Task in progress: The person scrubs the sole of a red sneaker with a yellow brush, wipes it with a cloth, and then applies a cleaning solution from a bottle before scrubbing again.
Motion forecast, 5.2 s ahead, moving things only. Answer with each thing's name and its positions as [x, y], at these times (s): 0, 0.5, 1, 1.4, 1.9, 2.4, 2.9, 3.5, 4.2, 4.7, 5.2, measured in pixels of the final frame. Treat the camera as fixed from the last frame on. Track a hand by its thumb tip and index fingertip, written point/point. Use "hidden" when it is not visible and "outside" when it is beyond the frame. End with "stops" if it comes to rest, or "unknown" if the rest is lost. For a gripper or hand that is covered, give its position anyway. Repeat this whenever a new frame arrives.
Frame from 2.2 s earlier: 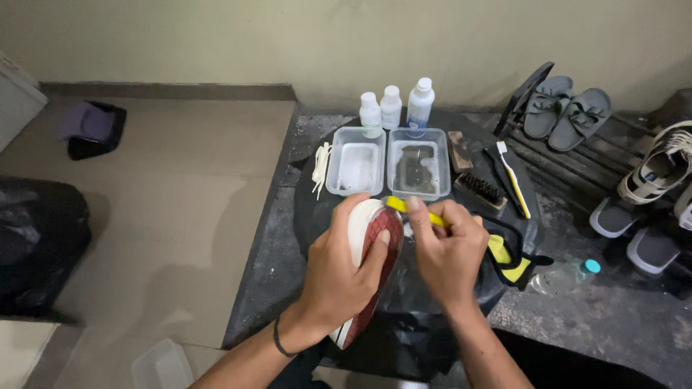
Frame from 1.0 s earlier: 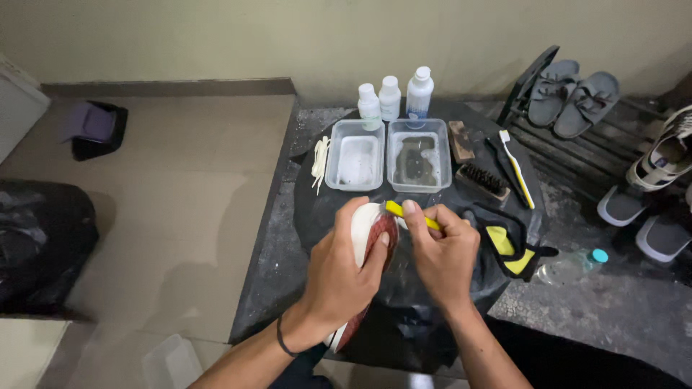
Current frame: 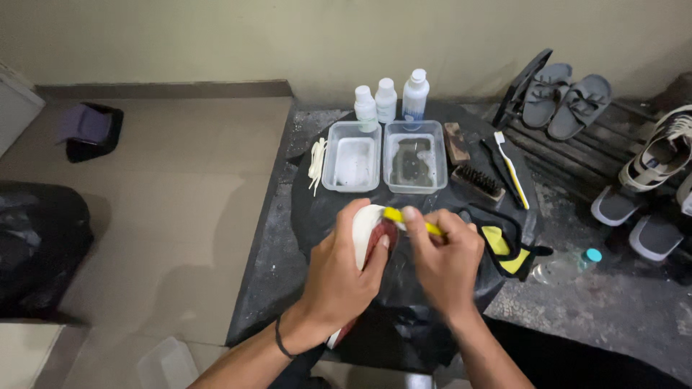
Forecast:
sneaker with red sole: [362, 273] [364, 276] [358, 272] [345, 269] [343, 269] [339, 269] [343, 269] [338, 269] [346, 277] [353, 279] [355, 283]
yellow brush: [431, 228] [436, 224] [442, 228] [448, 173] [457, 205] [441, 240] [428, 262] [417, 266] [453, 228] [462, 221] [467, 197]
left hand: [385, 245]/[369, 209] [386, 245]/[370, 209] [377, 237]/[363, 196] [366, 230]/[374, 196] [369, 221]/[378, 191] [363, 220]/[372, 195] [365, 215]/[375, 194] [358, 213]/[367, 194] [377, 230]/[389, 207] [384, 231]/[396, 207] [392, 239]/[406, 213]
right hand: [412, 217]/[430, 253] [415, 213]/[435, 248] [419, 221]/[425, 246] [406, 181]/[439, 192] [417, 221]/[447, 222] [409, 262]/[434, 259] [392, 286]/[418, 284] [388, 283]/[416, 282] [421, 256]/[444, 250] [426, 249]/[453, 244] [431, 218]/[459, 215]

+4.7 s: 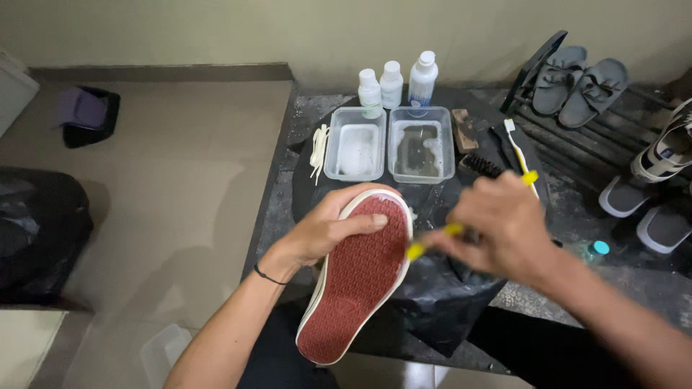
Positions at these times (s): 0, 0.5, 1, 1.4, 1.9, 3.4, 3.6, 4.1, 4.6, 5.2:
sneaker with red sole: [357, 276] [359, 280] [348, 270] [341, 263] [337, 260] [340, 261] [344, 266] [350, 252] [361, 251] [364, 261]
yellow brush: [471, 215] [477, 190] [460, 228] [435, 236] [424, 242] [437, 217] [444, 225] [452, 196] [431, 201] [436, 195]
left hand: [390, 226]/[402, 200] [398, 234]/[413, 206] [376, 221]/[389, 192] [361, 205]/[368, 190] [350, 200]/[357, 186] [355, 202]/[366, 187] [364, 209]/[375, 189] [358, 197]/[357, 167] [370, 208]/[354, 169] [380, 226]/[363, 183]
right hand: [433, 244]/[461, 238] [439, 212]/[469, 209] [424, 251]/[446, 247] [400, 257]/[423, 256] [391, 262]/[415, 259] [402, 238]/[428, 231] [409, 252]/[434, 244] [418, 199]/[443, 213] [408, 190]/[415, 216] [411, 185]/[417, 209]

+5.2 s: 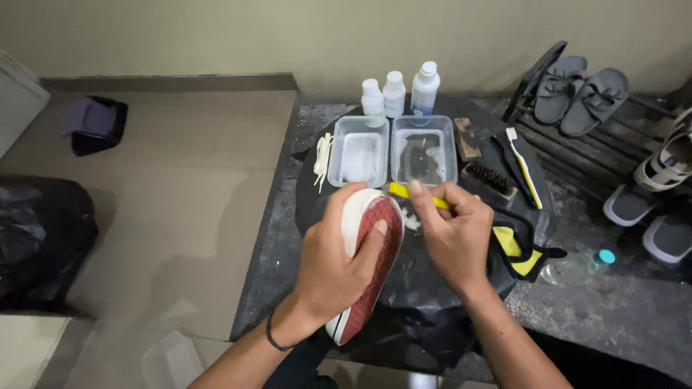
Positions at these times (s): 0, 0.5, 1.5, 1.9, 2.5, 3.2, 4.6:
yellow brush: [438, 202] [430, 211] [425, 232] [438, 212] [442, 211] [428, 229] [454, 210]
left hand: [383, 232]/[367, 190] [387, 233]/[367, 191] [394, 241]/[372, 195] [394, 238]/[376, 195] [393, 240]/[377, 199] [389, 241]/[375, 195] [397, 245]/[384, 206]
right hand: [414, 192]/[420, 216] [400, 206]/[420, 222] [388, 227]/[410, 248] [410, 205]/[431, 228] [416, 206]/[437, 224] [397, 225]/[417, 243] [429, 203]/[457, 236]

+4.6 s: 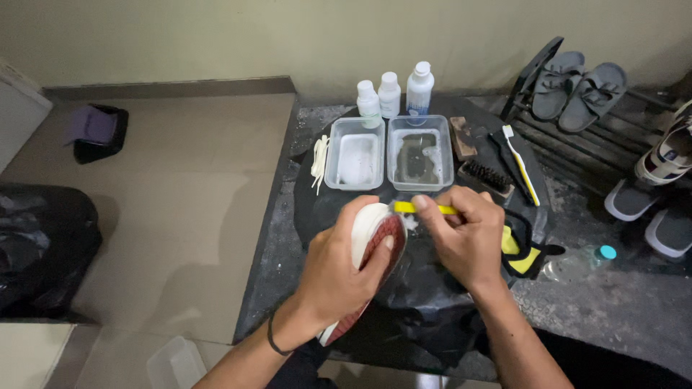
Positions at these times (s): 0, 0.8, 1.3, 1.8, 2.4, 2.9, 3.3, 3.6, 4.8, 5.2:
sneaker with red sole: [364, 273] [361, 270] [356, 270] [340, 263] [323, 250] [342, 257] [366, 262] [373, 261] [414, 270] [409, 279]
yellow brush: [447, 210] [430, 223] [437, 220] [427, 225] [424, 242] [529, 118] [506, 163] [503, 175] [509, 170] [509, 170]
gray and yellow cloth: [510, 246] [510, 246] [510, 246] [510, 246] [510, 246] [510, 246] [510, 246] [510, 246] [492, 206] [449, 217]
left hand: [390, 245]/[377, 207] [388, 242]/[376, 198] [370, 223]/[363, 188] [337, 199]/[338, 179] [312, 187]/[310, 172] [328, 190]/[334, 185] [362, 197]/[362, 186] [368, 194]/[368, 187] [432, 217]/[431, 193] [427, 239]/[432, 208]
right hand: [422, 203]/[451, 235] [401, 220]/[419, 238] [412, 215]/[431, 240] [401, 222]/[422, 242] [400, 242]/[410, 257] [534, 132]/[522, 135] [502, 160]/[500, 154] [500, 169]/[498, 165] [471, 203]/[465, 178] [415, 220]/[413, 206]

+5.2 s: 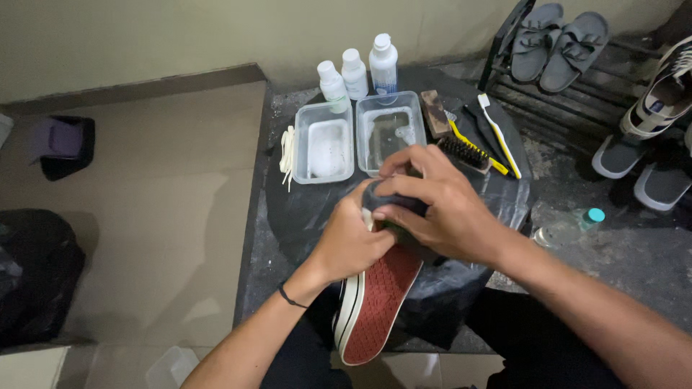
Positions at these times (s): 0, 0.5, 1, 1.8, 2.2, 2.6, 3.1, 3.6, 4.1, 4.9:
sneaker with red sole: [382, 276] [376, 273] [376, 272] [367, 262] [366, 261] [358, 262] [350, 252] [345, 242] [341, 238] [360, 255]
gray and yellow cloth: [407, 214] [398, 218] [412, 211] [442, 220] [419, 207] [419, 223] [415, 235] [409, 257] [412, 279] [417, 217]
left hand: [398, 231]/[400, 197] [393, 228]/[392, 193] [394, 228]/[386, 185] [377, 215]/[368, 175] [380, 210]/[374, 173] [368, 199]/[362, 166] [346, 186]/[342, 165] [330, 178]/[326, 162] [321, 172]/[317, 162] [364, 196]/[358, 164]
right hand: [378, 215]/[375, 200] [378, 203]/[379, 193] [396, 186]/[396, 176] [417, 203]/[417, 197] [412, 193]/[395, 188] [417, 211]/[398, 206] [408, 230]/[390, 225] [404, 249]/[389, 250] [403, 270]/[391, 274] [418, 193]/[392, 193]

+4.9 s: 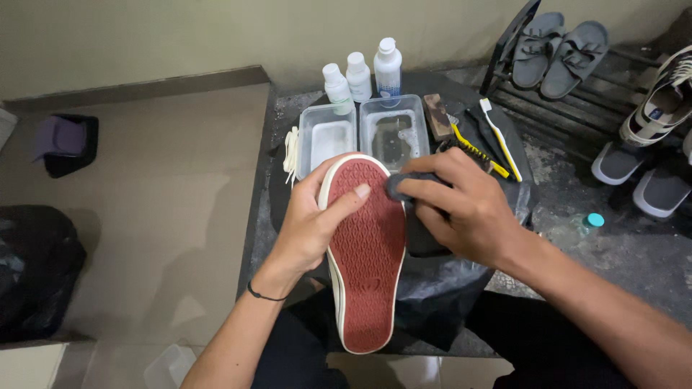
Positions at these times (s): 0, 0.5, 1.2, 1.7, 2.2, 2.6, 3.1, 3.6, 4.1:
sneaker with red sole: [364, 252] [349, 245] [328, 223] [321, 201] [324, 193] [352, 180] [387, 227] [381, 254] [389, 222]
gray and yellow cloth: [424, 213] [416, 244] [422, 285] [459, 230] [481, 225] stops
left hand: [370, 194]/[364, 163] [335, 178]/[333, 163] [294, 162]/[291, 151] [268, 155]/[262, 149] [262, 155]/[255, 151] [274, 160]/[269, 157] [325, 253]/[329, 233] [362, 265]/[354, 253] [383, 247]/[363, 235]
right hand: [424, 192]/[398, 191] [409, 234]/[391, 234] [418, 276]/[406, 282] [457, 214]/[446, 189] [393, 284]/[393, 210] [426, 242]/[424, 170] [458, 238]/[441, 156] [441, 256]/[415, 173] [417, 206]/[415, 139]

